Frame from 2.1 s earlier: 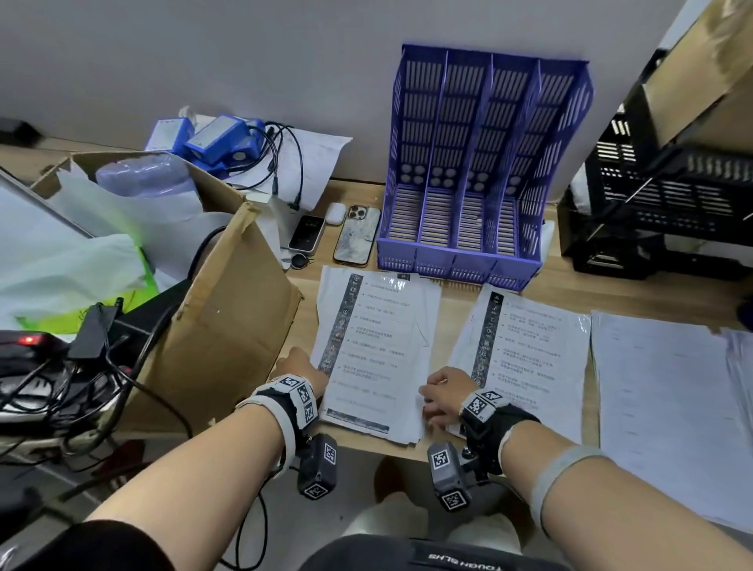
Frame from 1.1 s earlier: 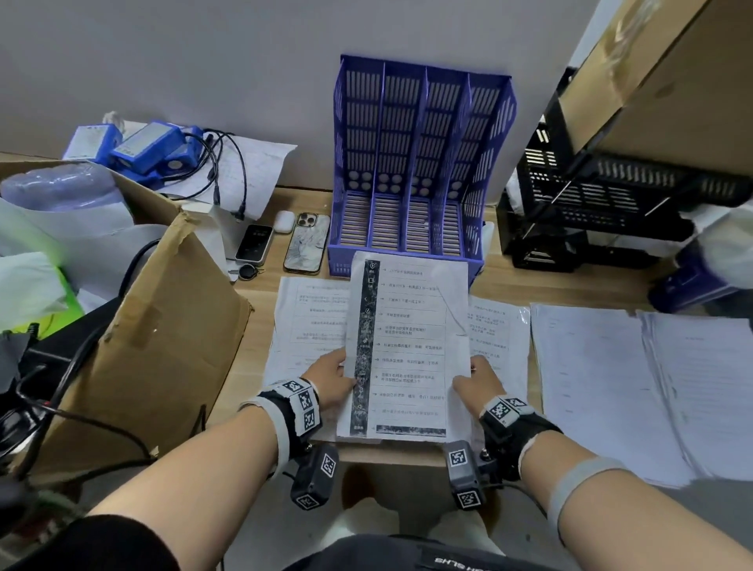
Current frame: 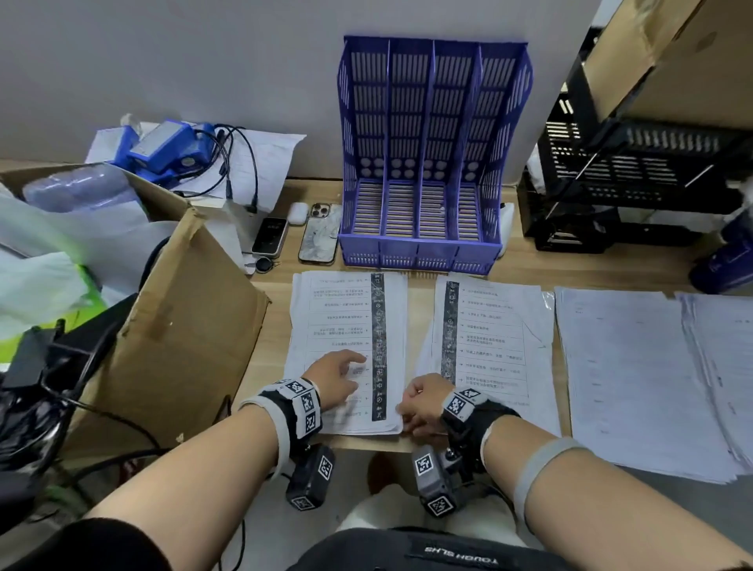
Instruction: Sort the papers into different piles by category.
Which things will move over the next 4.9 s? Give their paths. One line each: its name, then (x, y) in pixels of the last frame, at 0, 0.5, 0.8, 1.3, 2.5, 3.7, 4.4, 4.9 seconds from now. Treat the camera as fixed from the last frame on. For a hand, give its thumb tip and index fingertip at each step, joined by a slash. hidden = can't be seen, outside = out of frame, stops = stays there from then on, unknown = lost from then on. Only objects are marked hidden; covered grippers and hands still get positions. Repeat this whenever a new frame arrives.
printed sheet with black stripe: (349, 341) (380, 358) (430, 309) (468, 314) (503, 333) stops
sheet with dense text blocks and blank back: hidden hidden hidden hidden (350, 349) (353, 298) (372, 328) (416, 385)
left hand: (351, 385)/(364, 361) (385, 343)/(400, 286) (399, 276)/(395, 274) (404, 290)/(406, 280) (317, 377)/(320, 358) (307, 315)/(318, 318) (346, 329)/(349, 308) (349, 355)/(328, 351)
right hand: (399, 410)/(406, 407) (451, 341)/(435, 343) (476, 271)/(488, 268) (514, 290)/(492, 307) (396, 388)/(399, 388) (417, 357)/(422, 345) (399, 304)/(383, 337) (477, 393)/(474, 384)

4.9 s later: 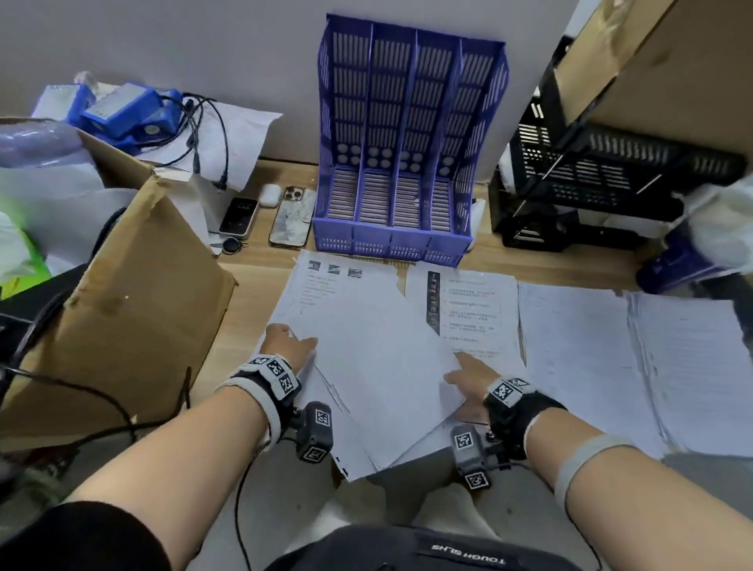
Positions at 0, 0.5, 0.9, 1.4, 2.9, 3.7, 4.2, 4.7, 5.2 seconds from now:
sheet with dense text blocks and blank back: (382, 371) (369, 344) (371, 238) (447, 257) (540, 339) (412, 339) (385, 332) (323, 335) (331, 392)
paper stack with small pictures: (329, 288) (329, 288) (329, 288) (329, 288) (329, 288) (326, 320) (289, 314) (228, 237) (332, 272)
left hand: (317, 339)/(296, 335) (324, 303)/(323, 298) (383, 224)/(387, 224) (401, 245)/(388, 229) (479, 329)/(476, 314) (300, 369)/(260, 340) (243, 328)/(248, 322) (160, 278)/(171, 276) (292, 310)/(279, 309)
right hand: (442, 378)/(439, 371) (416, 338)/(429, 317) (379, 272)/(381, 245) (497, 271)/(488, 258) (581, 367)/(574, 349) (450, 366)/(441, 348) (429, 359)/(418, 343) (365, 347)/(366, 336) (392, 274)/(386, 298)

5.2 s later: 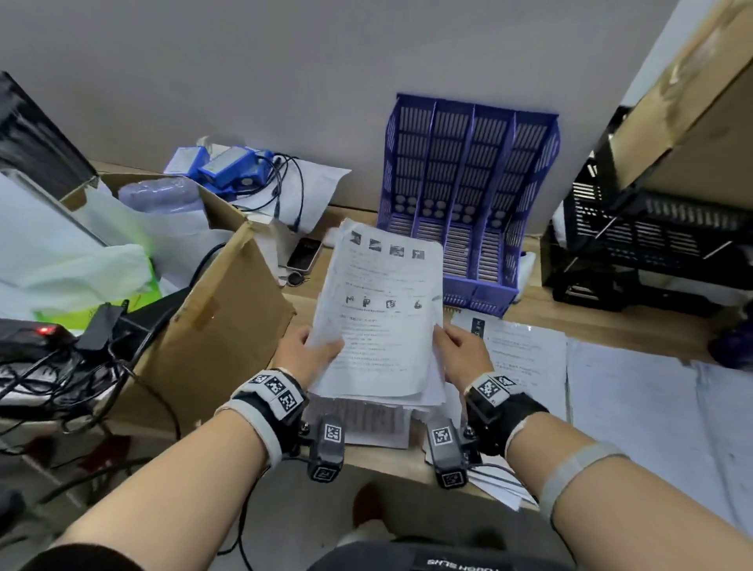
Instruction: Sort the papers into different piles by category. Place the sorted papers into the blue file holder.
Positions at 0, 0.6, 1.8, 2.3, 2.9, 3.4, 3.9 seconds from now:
paper stack with small pictures: (379, 316) (405, 319) (353, 374) (367, 378) (365, 321) (390, 257) (397, 296)
left hand: (341, 342)/(329, 341) (338, 322)/(353, 333) (313, 382)/(309, 376) (332, 370)/(326, 362) (347, 321)/(318, 304) (353, 251)/(348, 241) (357, 290)/(361, 284)
right hand: (434, 319)/(427, 341) (470, 345)/(459, 339) (395, 394)/(414, 369) (403, 407)/(400, 391) (420, 344)/(407, 321) (446, 301)/(433, 273) (435, 313)/(440, 319)

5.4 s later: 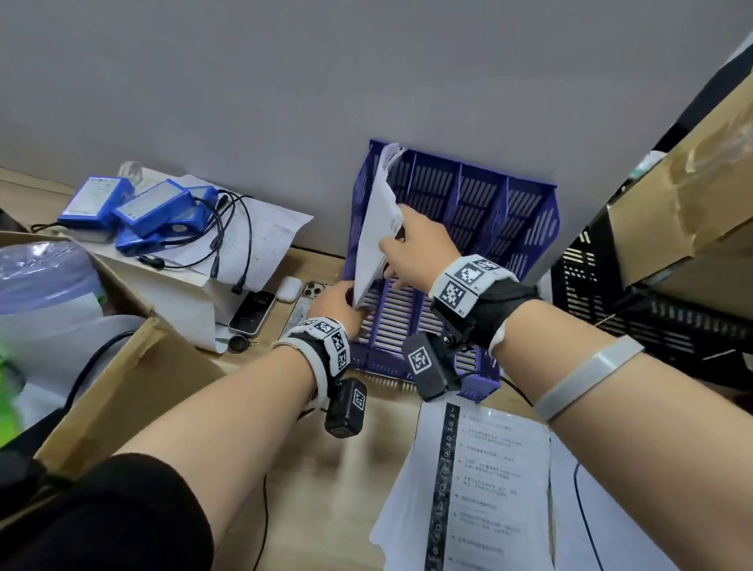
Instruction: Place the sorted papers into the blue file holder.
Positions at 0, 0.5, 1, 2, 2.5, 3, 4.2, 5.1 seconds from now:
paper stack with small pictures: (376, 224) (355, 258) stops
paper stack with black stripe: (473, 492) (473, 492) (454, 533) (478, 415) (496, 301) (452, 239) (437, 242) (416, 250)
left hand: (364, 306)/(362, 292) (383, 405)/(376, 426) (427, 504)/(420, 496) (429, 425)/(432, 420) (428, 420)/(444, 331) (429, 363)/(417, 284) (417, 319)/(403, 314) (528, 508)/(517, 510)
right hand: (388, 241)/(379, 230) (462, 400)/(452, 401) (495, 546)/(512, 523) (514, 474)/(548, 476) (476, 373)/(474, 366) (452, 300)/(442, 272) (453, 279)/(444, 274) (609, 563)/(612, 559)

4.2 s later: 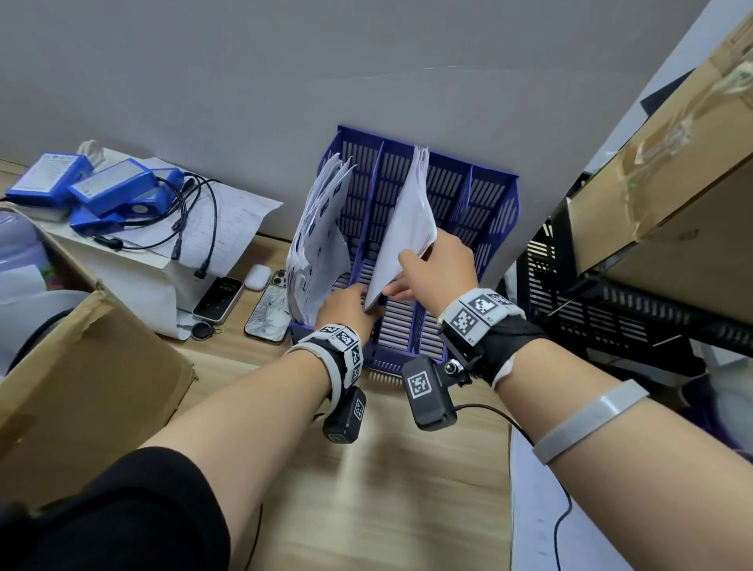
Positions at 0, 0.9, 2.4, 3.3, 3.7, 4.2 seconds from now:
paper stack with black stripe: (404, 230) (383, 238) stops
faintly printed paper stack: (553, 518) (553, 518) (571, 418) (485, 280) (444, 234) (438, 204)
left hand: (382, 304)/(368, 300) (486, 488)/(475, 491) (518, 418)/(515, 433) (416, 317)/(406, 272) (391, 304)/(384, 277) (403, 300)/(400, 290)
right hand: (411, 259)/(404, 255) (562, 541)/(565, 537) (591, 456)/(598, 474) (482, 308)/(477, 314) (437, 265)/(444, 245) (420, 257)/(420, 241)

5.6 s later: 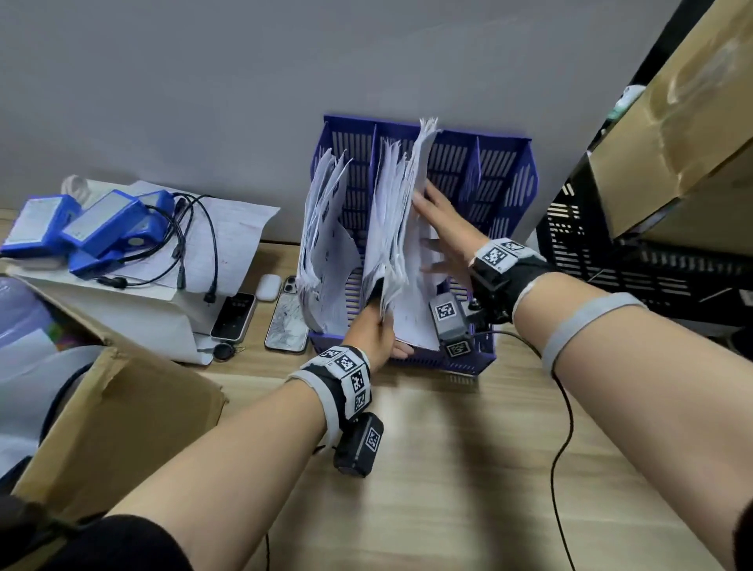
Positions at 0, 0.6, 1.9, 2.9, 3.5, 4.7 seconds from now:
faintly printed paper stack: (414, 241) (442, 226) (456, 207) (442, 263) stops
left hand: (390, 310)/(395, 300) (409, 320)/(411, 322) (436, 298)/(424, 267) (485, 318)/(496, 376) (741, 517)/(734, 527) (637, 392)/(614, 371)
right hand: (402, 194)/(407, 195) (438, 233)/(431, 196) (507, 199)/(470, 168) (506, 290)/(497, 286) outside (731, 410)/(731, 405)

